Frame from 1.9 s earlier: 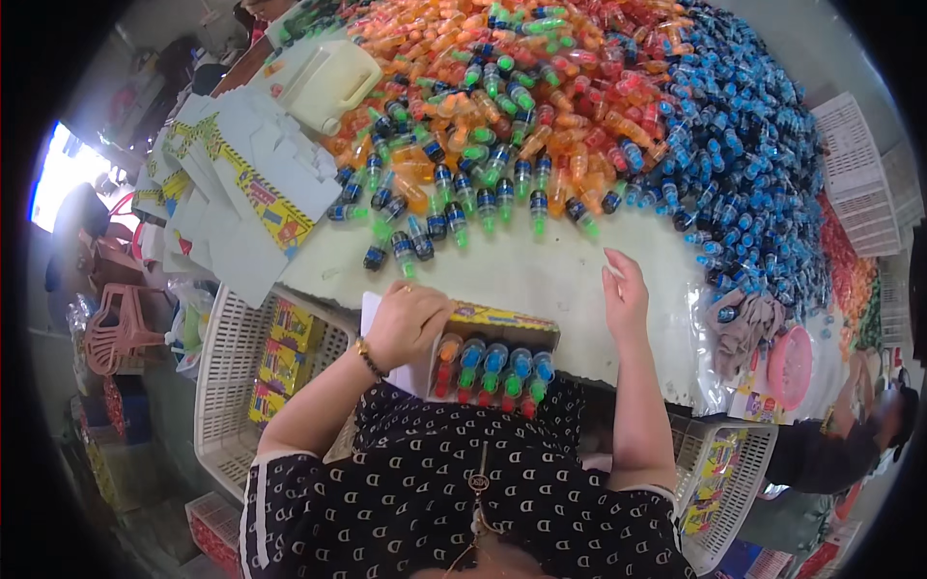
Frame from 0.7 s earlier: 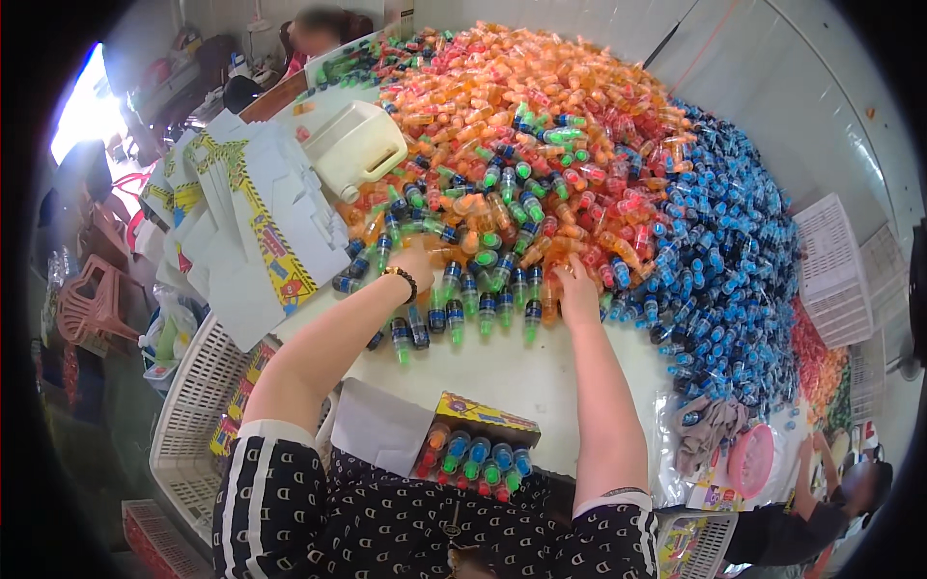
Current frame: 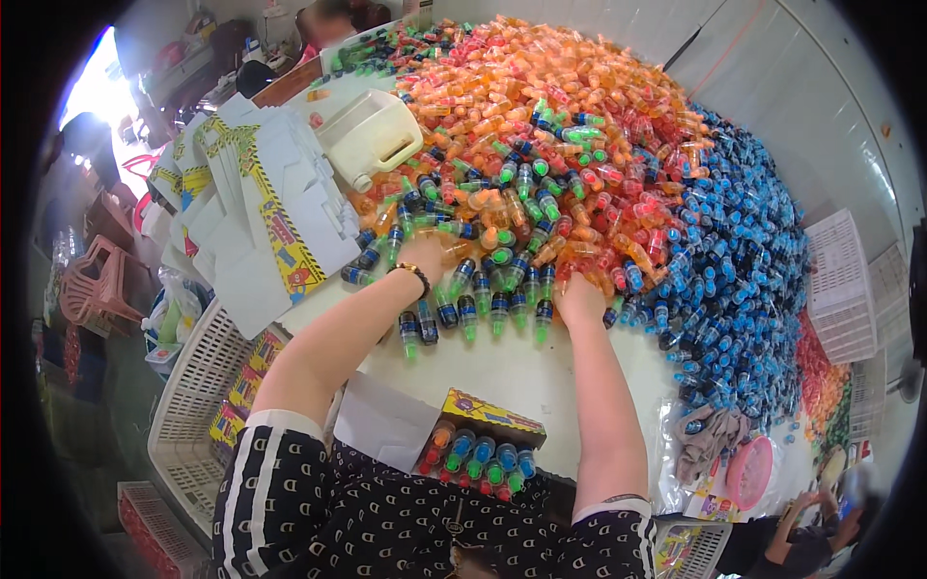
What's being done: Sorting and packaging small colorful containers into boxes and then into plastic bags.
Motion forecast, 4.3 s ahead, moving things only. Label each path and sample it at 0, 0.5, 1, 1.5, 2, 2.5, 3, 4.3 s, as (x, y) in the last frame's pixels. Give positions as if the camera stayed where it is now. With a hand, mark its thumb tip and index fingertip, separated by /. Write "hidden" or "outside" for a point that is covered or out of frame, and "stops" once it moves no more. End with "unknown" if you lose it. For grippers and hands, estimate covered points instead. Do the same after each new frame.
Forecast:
orange candy bottles: (430, 243) (449, 230) (492, 333) (494, 337) (486, 336) (486, 375) (473, 427) hidden
orange candy bottles: hidden hidden (589, 302) (590, 296) (576, 291) (579, 390) (485, 444) hidden
left hand: (443, 260)/(437, 249) (462, 233)/(450, 232) (507, 335)/(502, 327) (500, 344)/(496, 331) (491, 342)/(490, 329) (491, 382)/(503, 365) (471, 432)/(477, 417) (480, 480)/(512, 441)
right hand: (561, 285)/(572, 280) (617, 293)/(624, 287) (588, 325)/(595, 320) (584, 321)/(587, 313) (570, 311)/(562, 299) (577, 400)/(583, 376) (502, 454)/(488, 434) (668, 461)/(674, 466)

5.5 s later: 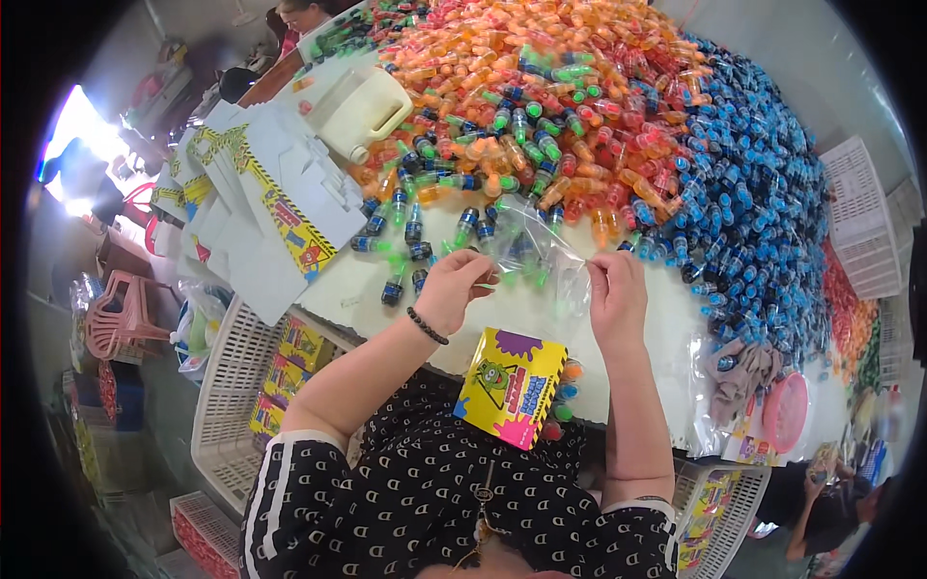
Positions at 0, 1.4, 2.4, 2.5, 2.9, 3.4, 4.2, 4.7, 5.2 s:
yellow printed display box: (514, 386) (517, 387) (484, 408) (484, 399) (480, 399) (480, 395) (479, 392) (470, 385) (288, 403)
clear plastic bag: (539, 261) (531, 301) (487, 343) (486, 351) (483, 358) (484, 356) (483, 370) (471, 382) (292, 400)
left hand: (491, 261)/(493, 266) (478, 330)/(481, 320) (434, 386)/(442, 375) (430, 396)/(438, 385) (423, 405)/(429, 394) (421, 409)/(426, 400) (402, 438)/(405, 433) (442, 385)/(431, 360) (282, 426)/(296, 409)
right hand: (589, 268)/(594, 265) (586, 381)/(585, 365) (549, 414)/(550, 410) (546, 419)/(547, 415) (545, 419)/(546, 415) (543, 423)/(544, 415) (542, 448)/(543, 437) (533, 431)/(533, 424) (523, 391)/(516, 380)

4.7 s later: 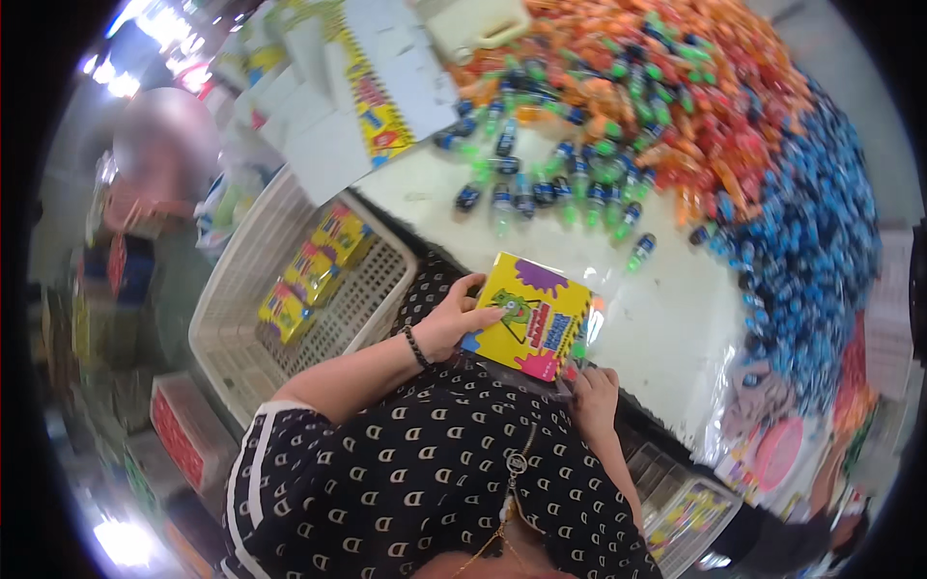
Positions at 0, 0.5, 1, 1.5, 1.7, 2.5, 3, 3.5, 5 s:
yellow printed display box: (533, 318) (313, 294) (253, 345) (275, 335) stops
clear plastic bag: (536, 316) (321, 290) (253, 345) (275, 335) stops
yellow printed display box: (362, 101) (362, 101) (362, 101) (362, 101) (362, 101) (449, 48) (638, 275) (648, 320) (556, 314)
flat yellow box blank: hidden hidden hidden hidden hidden (410, 88) (584, 218) (529, 218) (429, 118)
left hand: (500, 310)/(487, 282) (301, 315)/(321, 300) (258, 344)/(266, 342) (288, 338)/(290, 332) (281, 282)/(277, 279) (461, 91)/(445, 84) (603, 295)/(609, 256) (569, 193)/(553, 194) (527, 281)/(528, 246)
right hand: (567, 386)/(570, 378) (572, 341)/(569, 327) (568, 327)/(562, 317) (574, 325)/(573, 315) (571, 328)/(566, 319) (561, 335)/(564, 314) (658, 321)/(653, 312) (682, 340)/(673, 344) (626, 337)/(650, 302)

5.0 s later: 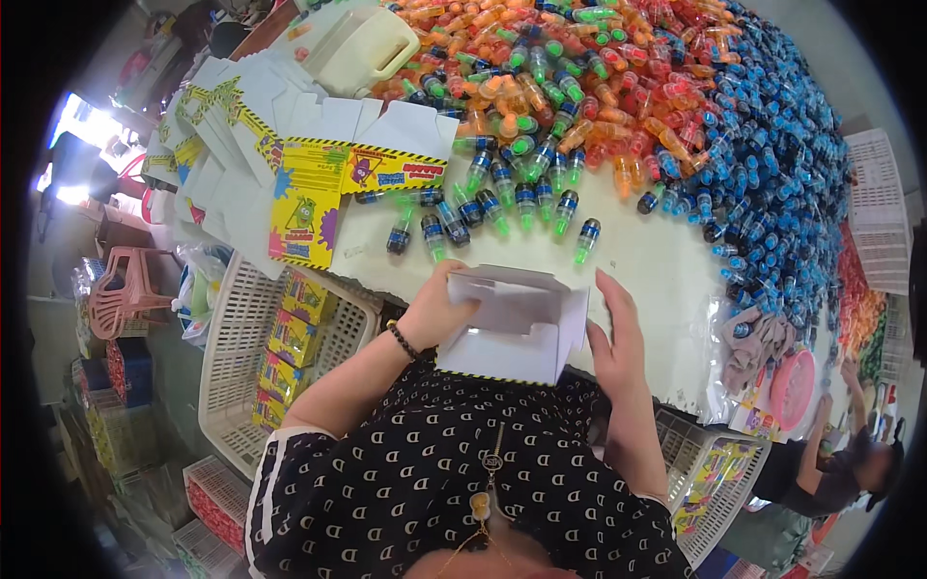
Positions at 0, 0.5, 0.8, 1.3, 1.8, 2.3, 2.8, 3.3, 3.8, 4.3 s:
yellow printed display box: (510, 326) (499, 342) (495, 335) (500, 349) (507, 338) (499, 346) (496, 335) (518, 340) (526, 302) (526, 302)
left hand: (474, 302)/(466, 267) (481, 323)/(492, 283) (487, 322)/(493, 277) (528, 354)/(552, 320) (496, 301)/(515, 286) (482, 334)/(503, 299) (491, 305)/(515, 280) (506, 307)/(529, 292) (485, 111)/(488, 88) (498, 52)/(480, 32)
right hand: (579, 334)/(594, 294) (533, 361)/(519, 318) (536, 344)/(540, 286) (548, 361)/(565, 298) (517, 351)/(509, 317) (512, 300)/(518, 303) (531, 325)/(536, 307) (524, 361)/(520, 341) (659, 164)/(660, 147) (616, 129)/(632, 110)

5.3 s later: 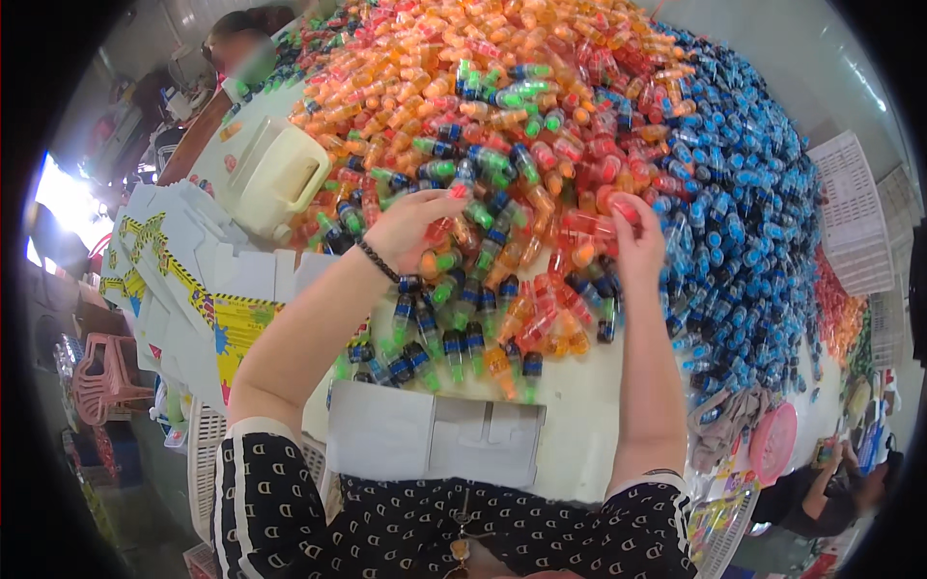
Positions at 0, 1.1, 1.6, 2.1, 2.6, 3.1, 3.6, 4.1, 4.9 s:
yellow printed display box: (471, 440) (471, 440) (469, 435) (453, 468) (452, 473) (449, 484) stops
red candy bottles: (449, 206) (477, 354) (481, 452) (458, 511) (423, 514) stops
red candy bottles: (623, 207) (598, 299) (539, 406) (480, 514) (470, 510) (468, 513) (475, 513) stops
red and green candy bottles: hidden hidden hidden hidden hidden hidden hidden (538, 304) (435, 338)
left hand: (460, 200)/(462, 200) (497, 372)/(496, 340) (498, 455)/(505, 435) (464, 518)/(461, 500) (450, 494)/(480, 483) (452, 448)/(468, 425) (447, 359)/(466, 352) (513, 325)/(534, 309) (451, 356)/(432, 349)
right hand: (618, 215)/(622, 198) (594, 305)/(595, 303) (571, 418)/(567, 413) (485, 530)/(471, 519) (477, 531)/(472, 512) (489, 527)/(477, 499) (595, 354)/(599, 333) (542, 299)/(554, 283) (563, 380)/(542, 368)

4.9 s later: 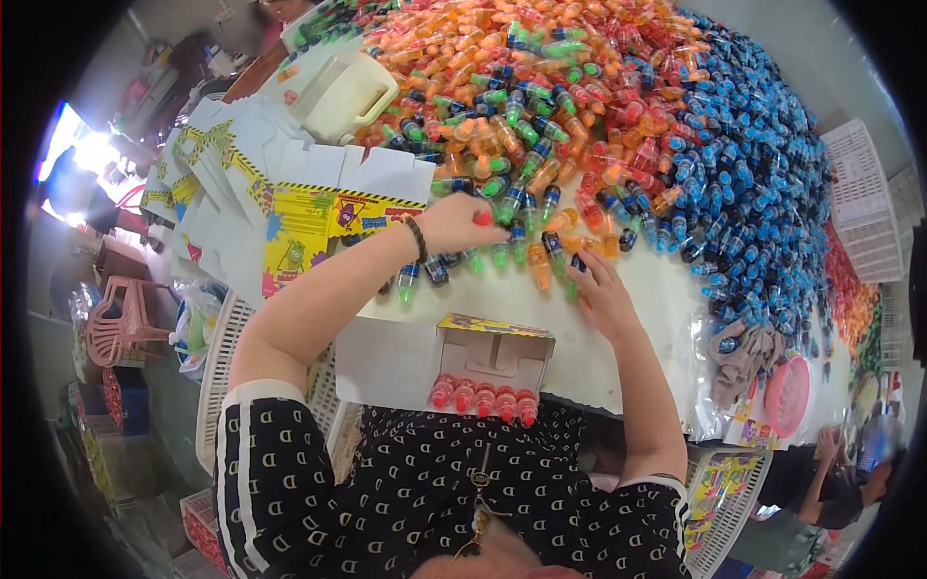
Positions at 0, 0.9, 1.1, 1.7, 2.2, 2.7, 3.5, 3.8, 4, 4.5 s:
red and green candy bottles: (484, 220) (466, 244) (458, 251) (443, 347) (464, 393) (449, 382) stops
green-capped candy bottles: (569, 266) (520, 234) (508, 233) (536, 328) (515, 391) (497, 390) stops
orange candy bottle: hidden hidden hidden (515, 277) (515, 277) (515, 277) (521, 269) (504, 287) (524, 296) hidden
blue-capped candy bottles: hidden hidden hidden hidden hidden hidden (668, 221) (638, 265) (606, 290) (560, 325)
left hand: (496, 240)/(478, 235) (483, 222)/(481, 222) (473, 229)/(473, 230) (466, 358)/(473, 334) (476, 404)/(490, 382) (494, 319)/(509, 312) (520, 285)/(527, 269) (528, 296)/(513, 295) (531, 314)/(524, 305) (542, 324)/(553, 320)
right hand: (593, 284)/(575, 267) (530, 257)/(524, 248) (519, 249)/(516, 247) (539, 344)/(530, 317) (512, 411)/(509, 383) (512, 399)/(503, 374) (657, 222)/(677, 210) (630, 265)/(649, 254) (604, 289)/(623, 272) (634, 290)/(650, 278)

